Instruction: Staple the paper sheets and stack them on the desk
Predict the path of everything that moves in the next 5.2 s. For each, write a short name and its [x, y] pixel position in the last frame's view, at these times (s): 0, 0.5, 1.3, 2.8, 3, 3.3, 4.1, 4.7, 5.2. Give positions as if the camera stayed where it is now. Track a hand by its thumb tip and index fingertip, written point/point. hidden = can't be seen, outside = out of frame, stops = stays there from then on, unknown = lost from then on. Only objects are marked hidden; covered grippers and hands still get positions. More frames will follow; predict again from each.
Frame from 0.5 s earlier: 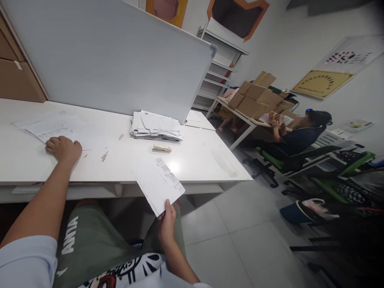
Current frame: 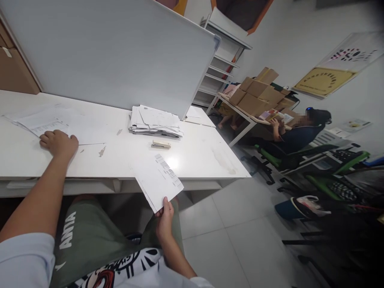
set of white printed sheets: [158, 182] [160, 180] [144, 157] [140, 154] [141, 154] [143, 156] [145, 158] [145, 161] [145, 163]
left hand: [76, 137]/[59, 135] [79, 135]/[71, 134] [124, 151]/[124, 142] unknown
right hand: [166, 197]/[162, 206] [163, 193]/[166, 186] [144, 170]/[146, 162] [144, 170]/[147, 170] [144, 170]/[147, 172] [144, 171]/[147, 173] [144, 172]/[148, 174] [148, 173]/[147, 182] [157, 152]/[154, 147]

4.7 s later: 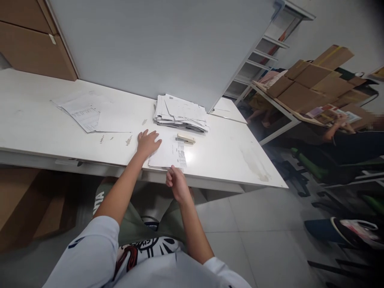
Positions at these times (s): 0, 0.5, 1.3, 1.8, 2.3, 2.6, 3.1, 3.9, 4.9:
cream stapler: [185, 139] [182, 140] [179, 140] [181, 140] [179, 137] [178, 136] [176, 133] [176, 134] [178, 143]
set of white printed sheets: [167, 152] [166, 154] [169, 155] [146, 162] [178, 123] [190, 107] [186, 111] stops
left hand: [160, 140]/[160, 135] [162, 143]/[160, 134] [167, 155]/[166, 143] [133, 186]/[141, 174] unknown
right hand: [171, 166]/[169, 175] [180, 144]/[177, 139] [181, 142]/[175, 140] [182, 141]/[179, 136] unknown

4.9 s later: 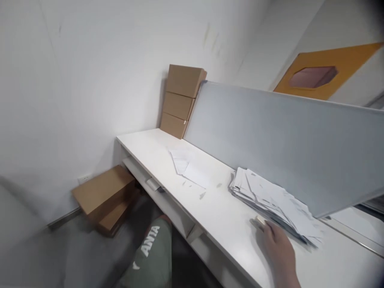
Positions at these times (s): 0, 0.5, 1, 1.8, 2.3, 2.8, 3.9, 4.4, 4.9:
cream stapler: [262, 224] [278, 225] stops
right hand: [265, 225]/[262, 222] [270, 273]/[253, 270] [267, 281]/[271, 261] outside/[279, 275] outside unknown

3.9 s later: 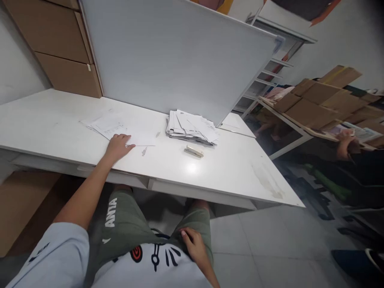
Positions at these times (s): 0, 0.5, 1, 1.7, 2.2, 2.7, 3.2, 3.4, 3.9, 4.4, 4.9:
set of white printed sheets: [138, 136] [131, 131] [135, 140] [162, 151] [179, 149] [160, 166] [167, 152] [171, 158] [170, 156] [166, 147] [169, 151]
left hand: [134, 145]/[129, 136] [133, 145]/[129, 148] [135, 156]/[135, 148] [135, 162]/[136, 159] [148, 152]/[151, 153] [178, 187]/[182, 171] [147, 152]/[146, 148] [150, 153]/[148, 149] [152, 153]/[149, 150] [151, 148]/[153, 146] [151, 151]/[154, 148]
right hand: [182, 228]/[177, 233] [187, 229]/[182, 235] [179, 168]/[174, 169] [174, 161]/[171, 153] [184, 160]/[190, 156] [180, 173]/[173, 173] [186, 162]/[182, 161] [188, 160]/[188, 156] [195, 150]/[195, 145] [195, 151]/[191, 147] [195, 151]/[191, 149]

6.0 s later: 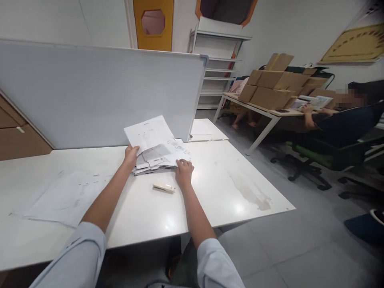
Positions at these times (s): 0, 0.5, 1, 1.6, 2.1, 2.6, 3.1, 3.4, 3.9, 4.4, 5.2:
set of white printed sheets: [149, 134] [152, 140] [168, 157] [166, 150] [167, 149] [168, 146] [165, 145] [166, 145] [166, 146] [167, 147] [165, 152]
left hand: [140, 145]/[139, 141] [145, 156]/[142, 151] [163, 167]/[164, 156] [168, 150]/[167, 145] [171, 162]/[173, 153] [173, 151]/[171, 143] [156, 156]/[150, 143] [156, 158]/[154, 150] [151, 155]/[149, 145] [151, 155]/[153, 152] [104, 207]/[96, 196]
right hand: [178, 166]/[174, 160] [187, 163]/[180, 160] [186, 156]/[187, 152] [183, 153]/[185, 147] [182, 152]/[184, 144] [181, 151]/[183, 145] [177, 154]/[180, 146] [175, 157]/[182, 144] [184, 151]/[187, 146] [179, 153]/[185, 144] [178, 161]/[179, 157]

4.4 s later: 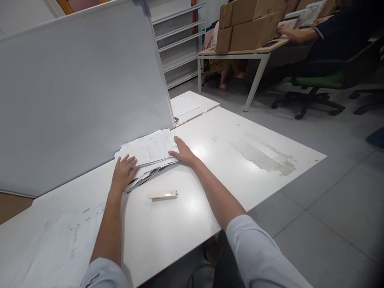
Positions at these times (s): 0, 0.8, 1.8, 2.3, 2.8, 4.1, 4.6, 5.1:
set of white printed sheets: [152, 149] [151, 158] stops
set of white printed sheets: hidden [91, 248] [139, 253] [148, 255] [134, 229] [146, 237] [144, 231] [142, 232]
left hand: [138, 166]/[139, 161] [107, 249]/[94, 239] [93, 253]/[91, 242] [96, 249]/[87, 246] [94, 259]/[104, 247] [110, 262]/[111, 249] stops
right hand: [169, 150]/[172, 136] [170, 161]/[170, 155] [146, 242]/[141, 232] [174, 285]/[160, 262] [157, 248]/[144, 239] [175, 202]/[165, 195] stops

